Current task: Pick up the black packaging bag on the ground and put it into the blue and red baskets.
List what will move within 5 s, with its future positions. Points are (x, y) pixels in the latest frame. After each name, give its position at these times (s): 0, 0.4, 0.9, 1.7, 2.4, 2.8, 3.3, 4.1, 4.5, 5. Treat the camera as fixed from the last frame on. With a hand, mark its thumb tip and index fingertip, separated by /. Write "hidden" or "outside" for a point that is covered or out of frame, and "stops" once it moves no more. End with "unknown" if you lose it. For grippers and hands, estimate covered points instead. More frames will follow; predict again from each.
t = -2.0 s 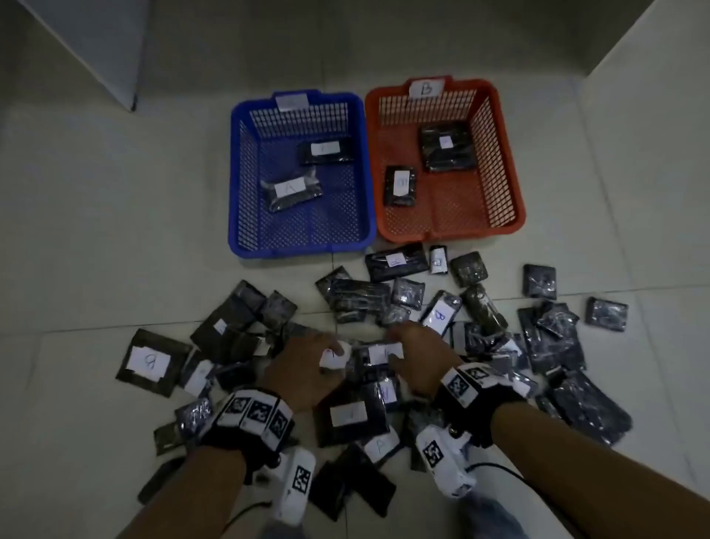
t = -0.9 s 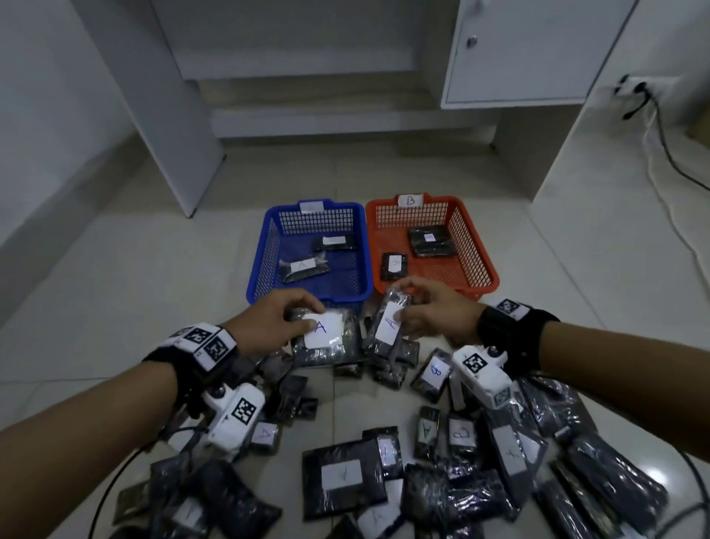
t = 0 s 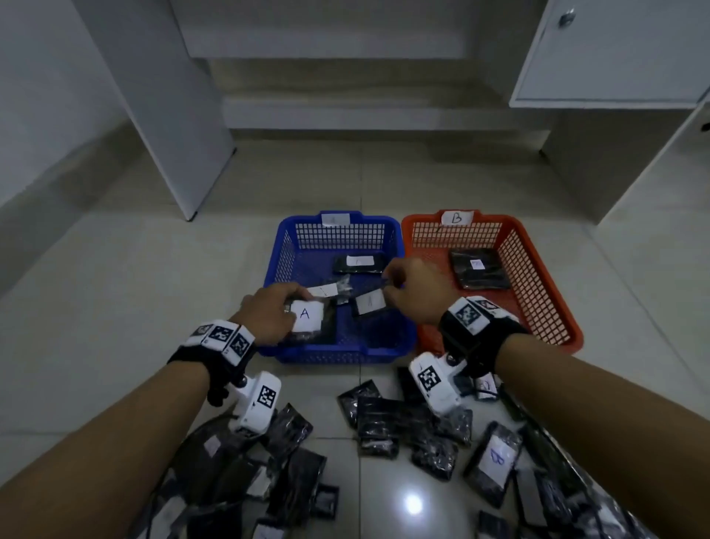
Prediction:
black bag labeled A: (309, 319) (312, 327) (307, 346) stops
narrow black bag labeled A: (372, 302) (363, 334) (363, 339) (363, 339) (363, 339) (363, 339) (363, 339) hidden hidden hidden
black bag labeled A: (297, 483) (297, 483) (297, 483) (309, 481) (330, 435) (314, 391) (294, 317) (307, 322) stops
black bag with wide A label: (394, 419) (394, 419) (394, 419) (394, 424) (408, 414) (414, 390) (376, 308) (362, 328) stops
small black bag with white label: (287, 431) (287, 431) (287, 431) (287, 431) (287, 431) (287, 431) (287, 431) (287, 431) (302, 426) (308, 436)
left hand: (289, 312)/(312, 298) (298, 319)/(308, 310) (306, 364)/(314, 332) (316, 535)/(315, 456) (315, 424)/(319, 424) (305, 415)/(305, 371) (302, 336)/(288, 299) (305, 415)/(293, 407) (306, 443)/(298, 407) (296, 417)/(310, 414)
right hand: (385, 287)/(380, 283) (375, 310)/(372, 309) (409, 380)/(390, 366) (419, 424)/(413, 419) (437, 415)/(421, 409) (441, 398)/(420, 381) (386, 316)/(380, 303) (356, 429)/(353, 421) (376, 488)/(363, 440) (391, 430)/(385, 436)

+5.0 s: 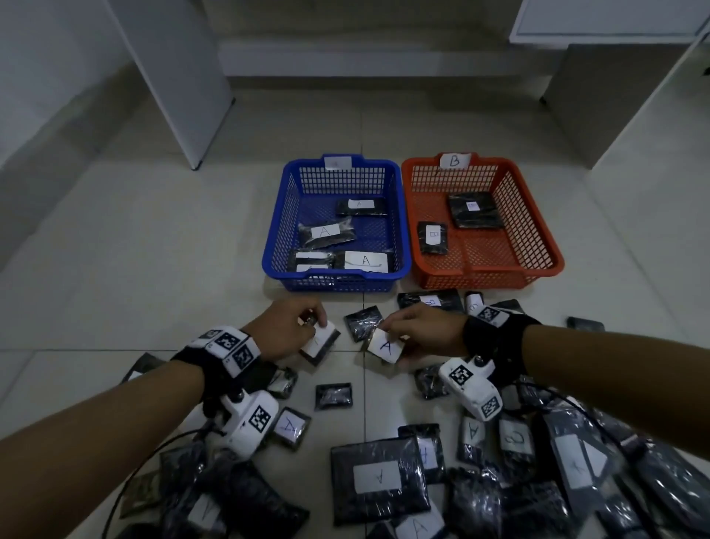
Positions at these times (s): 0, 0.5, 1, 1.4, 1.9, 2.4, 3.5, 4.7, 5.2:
small black bag with white label: (319, 341) (330, 303) (324, 252) (324, 259) (324, 267) stops
small black bag labeled A: (385, 346) (390, 305) (375, 250) (378, 269) stops
small black bag labeled B: (432, 381) (432, 381) (432, 381) (432, 381) (432, 381) (439, 366) (440, 244) hidden (448, 264)
oblong black bag labeled B: (479, 367) (479, 367) (479, 367) (479, 367) (479, 367) (479, 363) (510, 251) (499, 264) (499, 264)
long black bag with small B label: (429, 301) (429, 301) (429, 301) (429, 301) (429, 301) (429, 301) (429, 301) (429, 301) (417, 322)
left hand: (309, 325)/(321, 322) (325, 314)/(331, 280) (317, 245)/(322, 233) (335, 242)/(342, 231) (449, 366)/(451, 345) (460, 381)/(449, 362) (452, 239)/(449, 219) (439, 295)/(424, 296) (372, 341)/(377, 313)
right hand: (392, 335)/(386, 343) (396, 300)/(390, 291) (377, 245)/(379, 238) (409, 250)/(399, 247) (486, 360)/(484, 342) (482, 365)/(492, 336) (530, 251)/(507, 227) (474, 276)/(461, 277) (446, 337)/(433, 306)

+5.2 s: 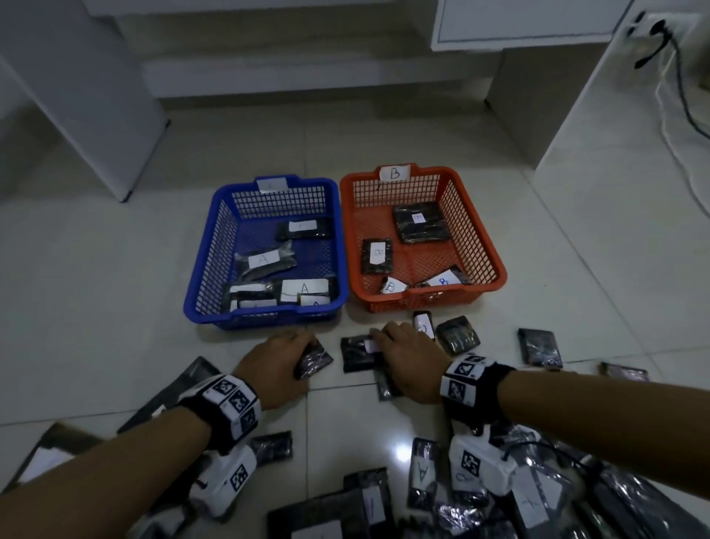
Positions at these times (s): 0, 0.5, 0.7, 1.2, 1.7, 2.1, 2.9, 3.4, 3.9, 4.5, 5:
small shiny black bag labeled A: (312, 359) (304, 363) (299, 354) (303, 313) (255, 289) stops
long black bag with small B label: (364, 351) (372, 365) (372, 361) (377, 313) (416, 260) (423, 275) stops
tiny black bag labeled A: (272, 447) (272, 447) (272, 447) (272, 447) (272, 447) (272, 447) (281, 438) (302, 391) (283, 338) (297, 297) (292, 299)
small square black bag labeled B: (387, 386) (387, 386) (387, 386) (387, 386) (387, 386) (387, 386) (381, 394) (366, 367) (371, 301) (396, 280) (394, 283)
left hand: (309, 382)/(314, 350) (290, 370)/(301, 348) (289, 364)/(297, 338) (295, 325)/(301, 299) (247, 285)/(254, 277) (245, 287)/(250, 274) (278, 461)/(274, 435) (293, 405)/(300, 385) (277, 345)/(281, 329) (289, 287)/(294, 283) (348, 352)/(350, 342)
right hand: (390, 367)/(377, 333) (383, 373)/(376, 352) (375, 378)/(376, 355) (373, 325)/(371, 288) (421, 254)/(406, 243) (417, 259)/(410, 247) (390, 411)/(385, 392) (381, 368)/(369, 363) (383, 305)/(376, 281) (409, 270)/(406, 256) (433, 349)/(417, 333)

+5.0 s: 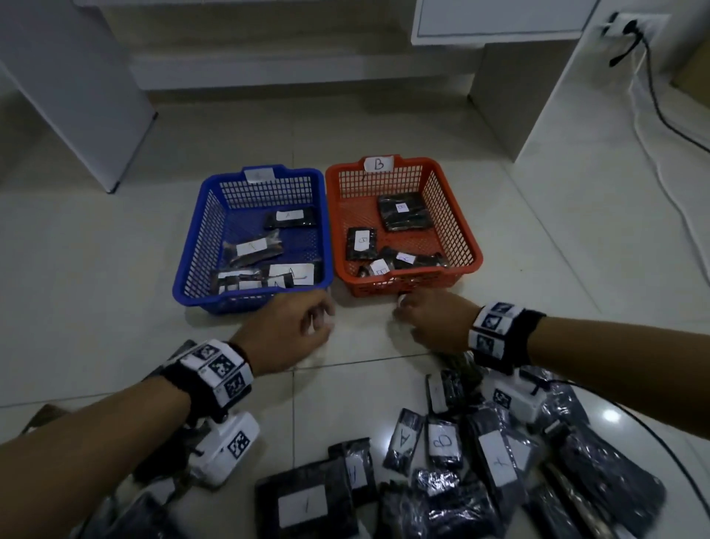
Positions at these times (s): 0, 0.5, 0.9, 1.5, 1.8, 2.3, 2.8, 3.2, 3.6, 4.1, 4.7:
tiny narrow black bag labeled B: (403, 302) (404, 332) (392, 340) (364, 338) (364, 340) (364, 313) (386, 247) (390, 264) stops
small olive-black bag labeled B: hidden hidden hidden (442, 317) (426, 316) (418, 304) (447, 244) (426, 258) (432, 259) stops
black bag labeled B: (444, 391) (444, 391) (444, 391) (444, 391) (444, 391) (444, 391) (444, 391) (444, 391) (444, 391) (445, 395) (389, 350)
long olive-black bag labeled B: (461, 359) (461, 359) (461, 359) (461, 359) (461, 359) (461, 359) (461, 359) (461, 359) (461, 359) (466, 353) (432, 327)
left hand: (332, 326)/(334, 317) (338, 363)/(346, 358) (379, 351)/(380, 325) (358, 345)/(360, 328) (357, 346)/(357, 330) (359, 320)/(356, 303) (387, 248)/(378, 236) (387, 254)/(383, 257) (451, 324)/(452, 320) (450, 400)/(444, 372) (389, 346)/(383, 331)
right hand: (413, 327)/(399, 313) (427, 327)/(394, 315) (405, 353)/(402, 334) (437, 326)/(447, 309) (424, 312)/(434, 318) (417, 304)/(413, 303) (450, 238)/(457, 226) (436, 247)/(435, 245) (443, 303)/(445, 303) (459, 343)/(454, 321) (454, 347)/(453, 326)

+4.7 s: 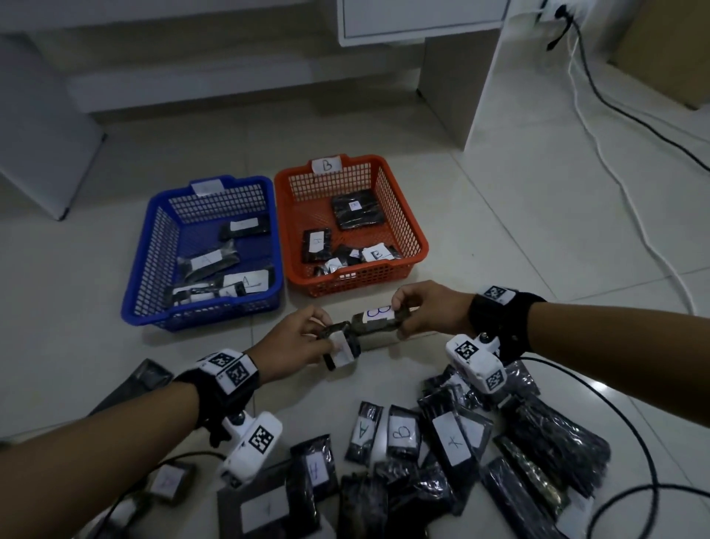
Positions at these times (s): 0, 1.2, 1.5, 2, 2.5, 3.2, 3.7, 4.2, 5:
black bag labeled B: (341, 346) (315, 249) (316, 264) stops
long olive-black bag labeled B: (378, 319) (362, 248) (359, 252) stops
large flat black bag labeled A: (265, 507) (265, 507) (265, 507) (265, 507) (278, 502) (281, 505) (248, 428) (202, 354) (165, 263)
black bag with purple A label: (316, 466) (316, 466) (316, 466) (316, 466) (316, 466) (304, 436) (289, 398) (270, 361) (251, 255)
left hand: (337, 342)/(330, 328) (313, 246)/(305, 230) (318, 258)/(312, 242) (302, 269)/(302, 260) (255, 507)/(260, 460) (232, 523)/(243, 479) (207, 423)/(203, 412) (174, 371)/(135, 346) (129, 270)/(142, 250)
right hand: (400, 336)/(397, 315) (381, 238)/(372, 235) (376, 242)/(364, 244) (373, 240)/(361, 241) (331, 437)/(316, 411) (310, 432)/(306, 414) (297, 397)/(277, 376) (272, 378)/(269, 342) (259, 257)/(249, 245)

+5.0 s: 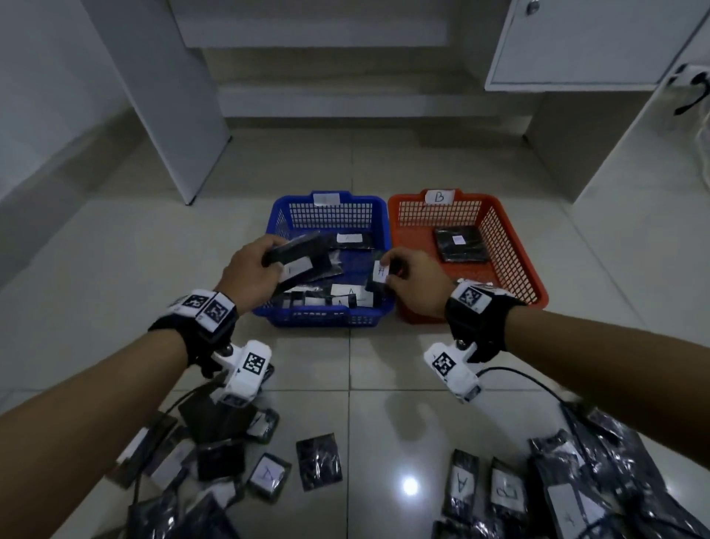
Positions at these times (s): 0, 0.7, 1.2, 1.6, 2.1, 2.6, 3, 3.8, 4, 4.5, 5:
large flat black bag labeled A: (300, 263) (308, 287) (308, 289) (313, 294) stops
black bag with purple A label: (380, 272) (360, 293) (355, 294) (355, 294) (355, 294) (355, 294) (355, 294) (355, 294) hidden hidden hidden
black bag labeled A: hidden hidden hidden hidden (233, 412) (192, 409) (208, 376) (285, 265) (307, 284) (301, 284) (292, 290)
small olive-black bag labeled A: (262, 425) (262, 425) (262, 425) (262, 425) (262, 422) (264, 399) (280, 376) (365, 274) (357, 273) (355, 279) (349, 282)
long flat black bag with small label: (211, 407) (211, 407) (211, 407) (211, 407) (211, 407) (211, 407) (211, 407) (211, 407) (211, 407) (211, 407) (222, 393)
left hand: (280, 265)/(294, 249) (292, 285)/(294, 252) (292, 271)/(307, 260) (289, 276)/(297, 263) (236, 428)/(245, 393) (189, 401)/(207, 389) (198, 405)/(198, 383) (279, 259)/(294, 244) (309, 295)/(313, 256) (286, 288)/(295, 282) (210, 407)/(210, 385)
right hand: (389, 276)/(381, 263) (365, 283)/(365, 283) (365, 299)/(369, 303) (359, 310)/(353, 304) (263, 441)/(263, 407) (276, 428)/(278, 402) (278, 376)/(282, 349) (371, 270)/(374, 254) (366, 262)/(367, 255) (368, 280)/(360, 271) (277, 389)/(264, 373)

